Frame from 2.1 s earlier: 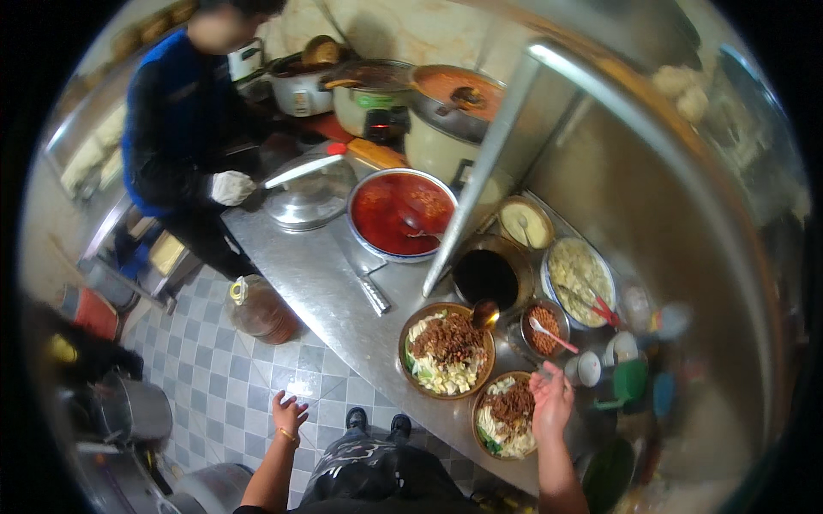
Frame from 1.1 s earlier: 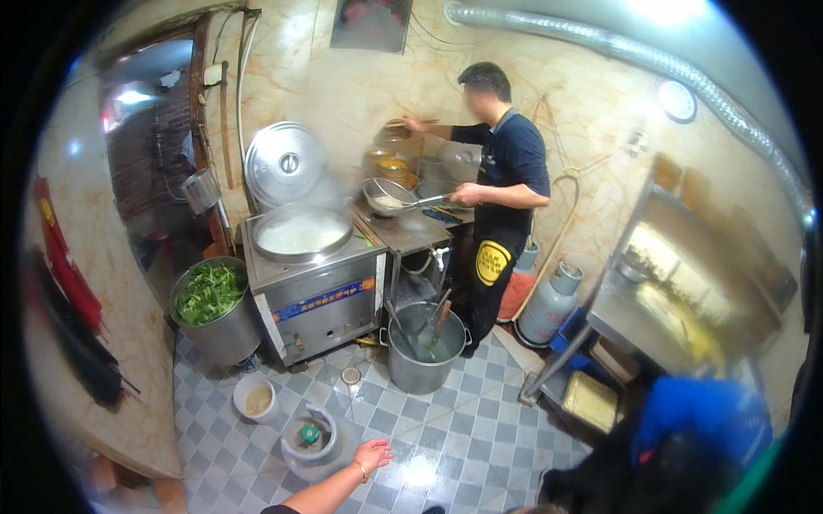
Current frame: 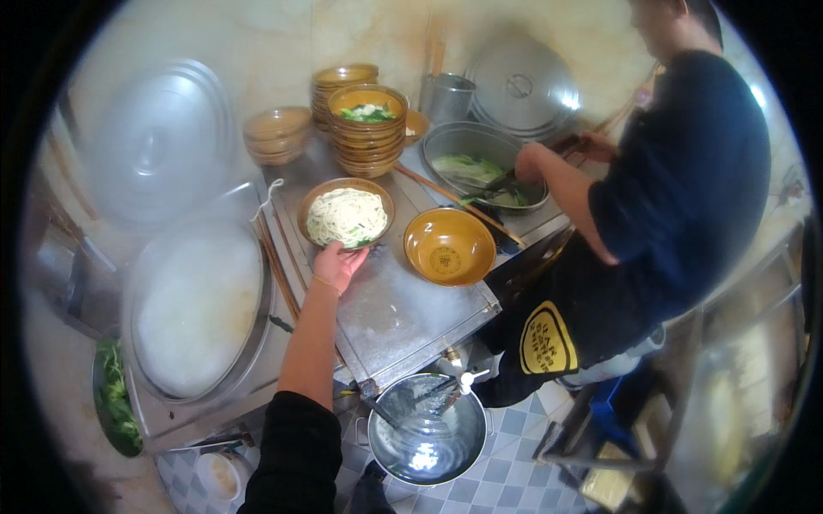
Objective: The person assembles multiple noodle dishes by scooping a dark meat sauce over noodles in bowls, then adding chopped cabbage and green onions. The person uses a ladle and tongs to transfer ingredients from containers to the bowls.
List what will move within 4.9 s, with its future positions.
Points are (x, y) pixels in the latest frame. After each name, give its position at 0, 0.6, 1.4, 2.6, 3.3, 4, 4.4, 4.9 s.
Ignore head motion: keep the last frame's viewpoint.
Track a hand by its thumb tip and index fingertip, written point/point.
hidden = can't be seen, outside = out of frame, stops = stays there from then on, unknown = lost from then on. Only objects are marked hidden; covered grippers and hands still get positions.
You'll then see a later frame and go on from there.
brown bowl of noodles: (346, 216) (387, 405) hidden hidden hidden hidden hidden hidden
left hand: (343, 245)/(350, 241) (337, 453)/(348, 430) unknown

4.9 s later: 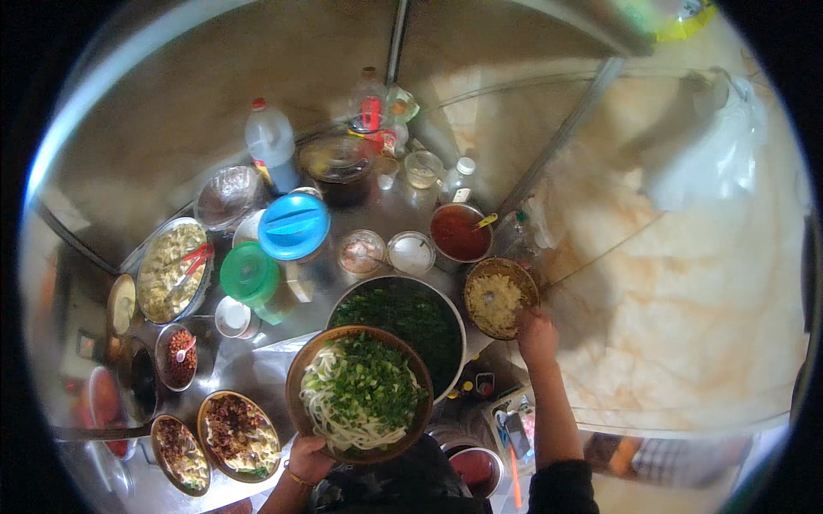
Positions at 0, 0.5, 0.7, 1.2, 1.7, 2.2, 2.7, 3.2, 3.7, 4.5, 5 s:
brown bowl of noodles: (359, 394) (404, 366) (418, 351) (432, 341) (371, 366) (342, 378) (334, 365) (340, 355) (343, 349) (350, 353) (359, 361)
metal garlic spoon: (517, 308) (505, 322) (509, 320) (471, 341) (499, 333) (520, 327) stops
small metal salt spoon: hidden hidden hidden hidden hidden hidden hidden (410, 261) (423, 265) (418, 346) (424, 315)
left hand: (322, 440)/(332, 407) (364, 405)/(377, 384) (379, 387)/(390, 367) (390, 381)/(405, 358) (333, 417)/(347, 385) (314, 435)/(322, 399) (308, 425)/(312, 386) (313, 413)/(320, 375) (316, 406)/(324, 370) (314, 410)/(329, 370) (320, 421)/(335, 376)
right hand: (517, 325)/(515, 320) (507, 324)/(504, 318) (522, 331)/(518, 323) (504, 355)/(491, 336) (428, 277)/(428, 273) (378, 256)/(379, 257) (384, 258)/(376, 257) (427, 262)/(419, 257) (432, 265)/(427, 260) (447, 357)/(437, 348) (450, 332)/(442, 321)

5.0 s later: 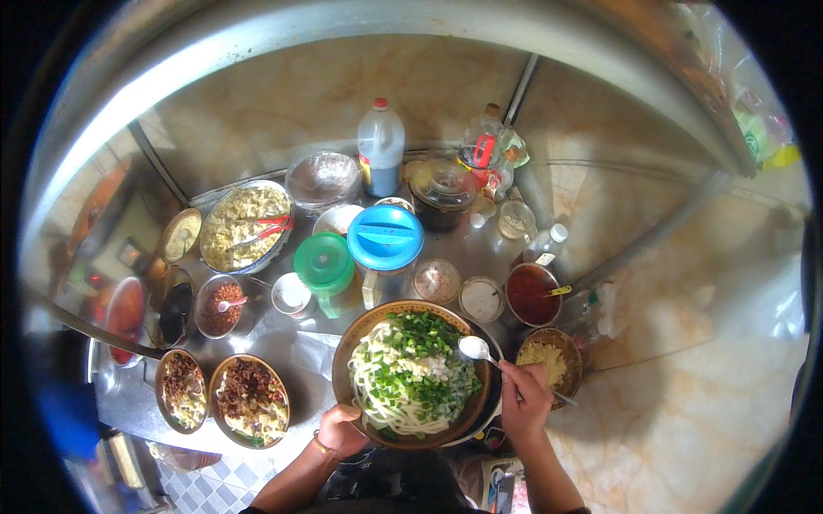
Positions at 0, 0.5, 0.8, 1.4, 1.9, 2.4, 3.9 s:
brown bowl of noodles: (411, 374) (406, 362) (404, 358) (417, 355) (442, 352) (472, 336) (460, 337)
small metal salt spoon: (484, 353) (494, 328) (486, 302) (486, 302) (486, 302) hidden hidden
yellow-handled chili spoon: (554, 293) (554, 293) (554, 293) (559, 298) (538, 307) (539, 310) (517, 326)
left hand: (354, 414)/(382, 379) (354, 401)/(376, 369) (357, 399)/(375, 365) (368, 393)/(390, 364) (393, 383)/(415, 363) (427, 361)/(445, 345) (414, 368)/(435, 351)
right hand: (504, 377)/(503, 365) (509, 354)/(510, 341) (525, 307)/(528, 295) (560, 307)/(561, 302) (549, 314)/(544, 307) (569, 331)/(564, 319) (554, 350)/(545, 334)

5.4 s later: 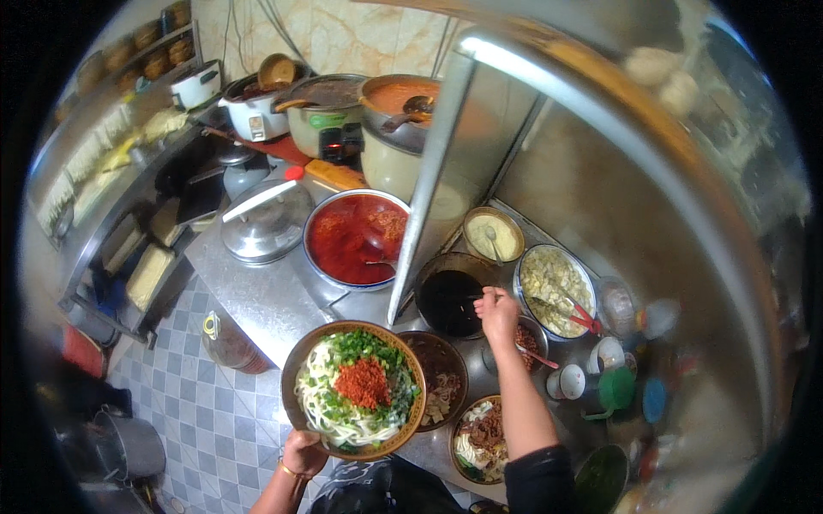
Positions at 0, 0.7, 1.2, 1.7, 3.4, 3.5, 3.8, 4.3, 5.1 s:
brown bowl of noodles: (354, 389) (361, 364) (349, 370) (296, 392) (87, 236) (88, 229) (101, 187) (150, 133) (195, 107)
metal sauce ladle: (471, 298) (441, 358) (404, 387) (437, 357) hidden hidden hidden hidden hidden
left hand: (314, 438)/(328, 403) (330, 408)/(348, 390) (326, 415)/(335, 387) (281, 439)/(295, 418) (72, 257)/(84, 248) (74, 250)/(85, 241) (88, 202)/(98, 195) (135, 143)/(146, 140) (181, 115)/(190, 115)
right hand: (488, 287)/(482, 293) (528, 366)/(508, 367) (476, 440)/(465, 433) (492, 388)/(493, 380) (182, 229)/(182, 240) (182, 216)/(181, 227) (174, 136)/(177, 141) (220, 90)/(225, 92) (228, 70)/(230, 74)

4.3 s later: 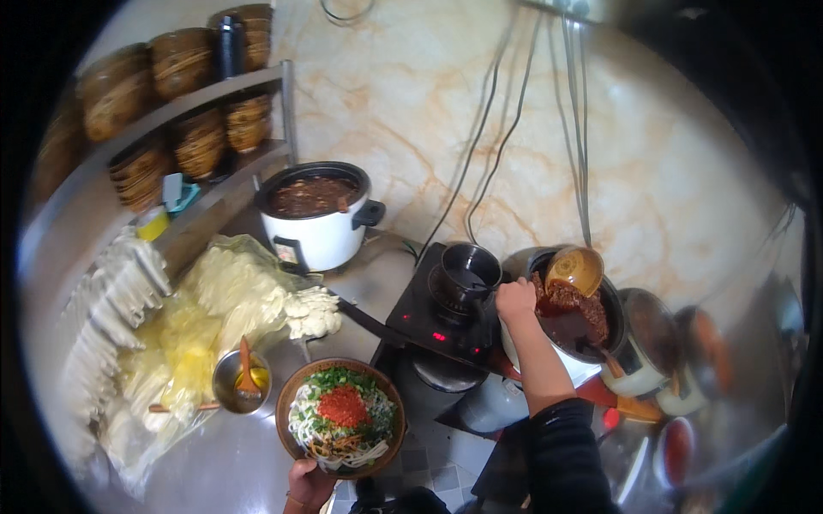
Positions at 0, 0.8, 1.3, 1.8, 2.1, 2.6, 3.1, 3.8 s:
brown bowl of noodles: (341, 418) (411, 311) (413, 303) (408, 300) (409, 299) (410, 296) (413, 294) (418, 289)
black oil ladle: (486, 285) (492, 262) (453, 269) (456, 271) (451, 270) (486, 271) (485, 271) hidden
left hand: (311, 464)/(326, 432) (385, 337)/(399, 329) (390, 324)/(402, 317) (386, 321)/(397, 314) (385, 321)/(398, 312) (387, 319)/(399, 310) (390, 316)/(404, 308) (387, 312)/(400, 302)
right hand: (500, 293)/(502, 295) (524, 254)/(517, 259) (512, 264)/(503, 269) (511, 285)/(504, 282) (498, 303)/(497, 290) (504, 281)/(504, 273) (529, 279)/(522, 278) (513, 277)/(513, 268)

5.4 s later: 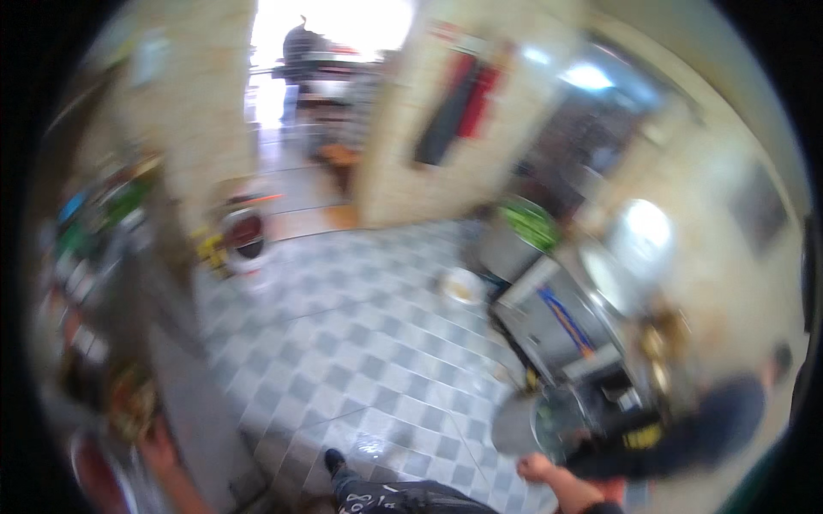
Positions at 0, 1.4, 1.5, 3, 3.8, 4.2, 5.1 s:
brown bowl of noodles: (131, 402) hidden hidden (120, 384) (120, 384) hidden hidden
left hand: (150, 429)/(147, 420) (547, 364)/(534, 361) (553, 375)/(540, 372) (533, 498)/(517, 498) unknown
right hand: (518, 474)/(519, 473) (668, 378)/(663, 378) (668, 378)/(664, 378) (673, 407)/(670, 407) outside unknown

